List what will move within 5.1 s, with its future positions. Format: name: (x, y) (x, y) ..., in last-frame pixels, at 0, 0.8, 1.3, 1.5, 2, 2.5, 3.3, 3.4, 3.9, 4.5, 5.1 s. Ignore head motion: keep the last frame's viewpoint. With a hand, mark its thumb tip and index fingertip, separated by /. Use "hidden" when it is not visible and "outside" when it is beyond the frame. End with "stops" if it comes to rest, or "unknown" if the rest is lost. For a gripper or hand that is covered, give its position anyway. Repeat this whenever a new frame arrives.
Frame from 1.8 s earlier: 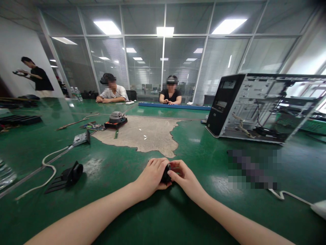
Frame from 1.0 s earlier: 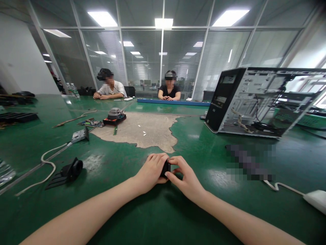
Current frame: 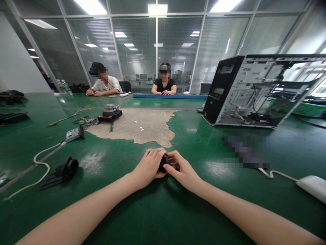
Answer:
small dark nut: (166, 159) (166, 159) (173, 155) (167, 159) stops
right hand: (166, 166)/(165, 158) (168, 163)/(167, 159) (172, 160)/(173, 154) (167, 161)/(168, 156) (164, 167)/(164, 160) (164, 168)/(165, 160) (166, 163)/(166, 159) stops

